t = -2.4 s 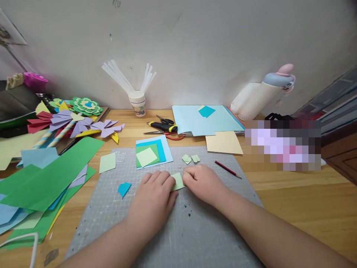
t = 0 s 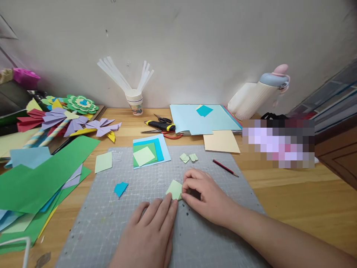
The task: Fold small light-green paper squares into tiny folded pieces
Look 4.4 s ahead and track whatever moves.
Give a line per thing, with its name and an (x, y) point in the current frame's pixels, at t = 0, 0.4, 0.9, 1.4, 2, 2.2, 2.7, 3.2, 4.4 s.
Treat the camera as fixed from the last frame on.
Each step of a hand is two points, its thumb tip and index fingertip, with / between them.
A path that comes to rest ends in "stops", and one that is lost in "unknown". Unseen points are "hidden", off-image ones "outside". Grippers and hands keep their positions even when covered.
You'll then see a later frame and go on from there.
small light-green folded paper: (175, 190) (175, 189) (175, 189) (175, 189) (175, 189) (175, 189) (176, 189) (178, 190) (179, 197)
left hand: (170, 226)/(179, 204) (172, 228)/(182, 204) (173, 226)/(182, 202) (174, 228)/(183, 204) (177, 229)/(182, 203) (176, 229)/(182, 203) (172, 224)/(180, 201) (171, 224)/(179, 203) (169, 201)/(177, 204)
right hand: (187, 194)/(186, 198) (186, 191)/(186, 196) (185, 192)/(186, 196) (185, 192)/(186, 195) (185, 190)/(186, 194) (185, 191)/(187, 195) (187, 192)/(186, 195) (190, 203)/(187, 207) (186, 194)/(189, 196)

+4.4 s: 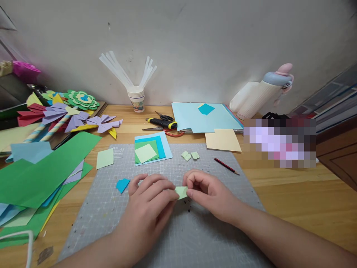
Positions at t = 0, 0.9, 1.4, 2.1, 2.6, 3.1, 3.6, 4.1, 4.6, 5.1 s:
small light-green folded paper: (181, 193) (177, 190) (172, 193) (172, 193) (171, 193) (171, 193) (172, 193) (169, 195) (173, 199) (177, 197)
left hand: (171, 197)/(180, 200) (179, 205)/(182, 209) (174, 206)/(175, 212) (166, 197)/(165, 200) (165, 197)/(164, 201) (165, 196)/(164, 200) (166, 195)/(164, 199) (159, 195)/(162, 196) (164, 202)/(169, 202) (169, 213)/(182, 208)
right hand: (188, 191)/(192, 193) (183, 195)/(188, 202) (190, 208)/(177, 206) (193, 209)/(177, 206) (191, 212)/(175, 205) (192, 212)/(175, 206) (191, 218)/(175, 208) (190, 213)/(176, 211) (183, 201)/(178, 199) (187, 199)/(185, 201)

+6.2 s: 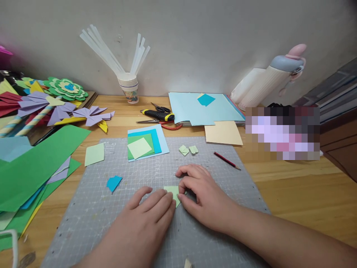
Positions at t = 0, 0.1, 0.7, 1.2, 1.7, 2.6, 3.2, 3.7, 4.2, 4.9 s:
right hand: (185, 194)/(183, 197) (184, 193)/(183, 197) (185, 193)/(183, 196) (185, 193)/(184, 196) (185, 192)/(182, 196) (184, 191)/(183, 195) (184, 192)/(183, 195) (184, 192)/(183, 195) (188, 203)/(181, 203) (194, 199)/(189, 203)

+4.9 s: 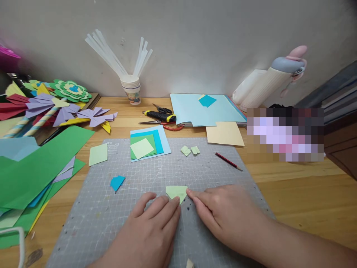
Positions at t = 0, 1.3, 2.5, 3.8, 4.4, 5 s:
small light-green folded paper: (177, 193) (176, 194) (176, 195) (185, 210) (178, 203) (176, 203)
left hand: (178, 229)/(186, 212) (163, 206)/(172, 201) (176, 229)/(178, 226) (177, 211)/(167, 214) (164, 207)/(174, 213) (170, 208)/(173, 215)
right hand: (195, 199)/(191, 203) (187, 204)/(175, 196) (187, 204)/(175, 198) (185, 232)/(185, 219) (188, 207)/(187, 197) (186, 208)/(188, 215)

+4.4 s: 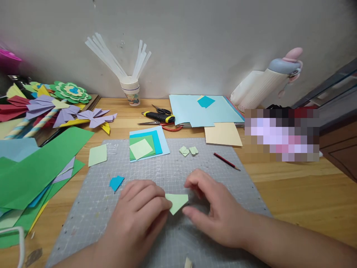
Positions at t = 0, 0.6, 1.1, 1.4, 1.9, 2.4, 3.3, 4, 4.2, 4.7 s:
small light-green folded paper: (176, 203) (175, 203) (174, 200) (174, 200) (174, 200) (177, 200) (176, 201) (176, 200) (174, 203) (182, 218)
left hand: (163, 207)/(172, 212) (169, 208)/(171, 214) (168, 202)/(165, 208) (168, 201)/(165, 208) (170, 202)/(174, 203) (157, 200)/(175, 203) (157, 202)/(175, 205) (169, 203)/(177, 204) (172, 203)/(173, 211) (174, 209)/(172, 219)
right hand: (186, 206)/(185, 197) (184, 208)/(186, 214) (183, 201)/(184, 204) (183, 201)/(185, 203) (182, 199)/(184, 201) (181, 217)/(178, 216) (186, 216)/(183, 220) (183, 205)/(185, 208) (184, 207)/(185, 212) (183, 209)/(190, 220)

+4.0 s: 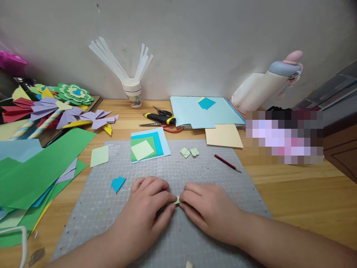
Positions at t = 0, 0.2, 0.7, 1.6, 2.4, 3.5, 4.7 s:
small light-green folded paper: (177, 201) (175, 204) (184, 218) (170, 180) (170, 181) (171, 181) (172, 174)
left hand: (171, 204)/(178, 205) (173, 204)/(175, 211) (175, 209)/(173, 219) (166, 174)/(162, 185) (167, 175)/(163, 185) (168, 177)/(164, 186) (166, 173)/(162, 182)
right hand: (184, 206)/(186, 209) (186, 208)/(186, 213) (185, 210)/(191, 221) (172, 177)/(174, 183) (171, 175)/(174, 181) (171, 175)/(176, 182) (177, 169)/(178, 175)

